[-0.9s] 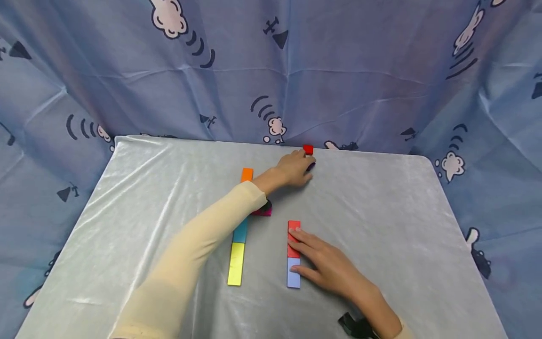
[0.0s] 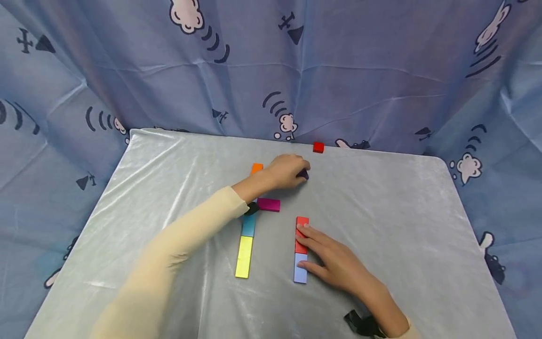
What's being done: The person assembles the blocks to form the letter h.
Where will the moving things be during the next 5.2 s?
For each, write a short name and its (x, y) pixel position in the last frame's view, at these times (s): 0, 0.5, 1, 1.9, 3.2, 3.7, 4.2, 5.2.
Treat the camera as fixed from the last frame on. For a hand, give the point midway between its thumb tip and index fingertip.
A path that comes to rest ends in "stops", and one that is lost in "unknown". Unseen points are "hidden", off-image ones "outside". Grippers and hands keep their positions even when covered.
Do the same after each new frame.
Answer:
small purple block: (303, 174) (294, 194) (288, 204) stops
left hand: (315, 177) (307, 196) (302, 206) (298, 208) (309, 184) (317, 164) (328, 159) (330, 163)

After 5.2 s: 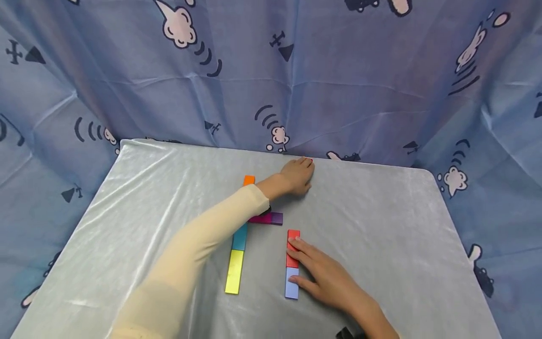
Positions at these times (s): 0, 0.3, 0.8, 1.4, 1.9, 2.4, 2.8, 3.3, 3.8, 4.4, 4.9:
small red cube: hidden hidden hidden (300, 179) (295, 191) (295, 207) (293, 217) (292, 221) stops
left hand: (321, 174) (316, 178) (309, 178) (307, 181) (307, 192) (307, 209) (304, 217) (301, 222) stops

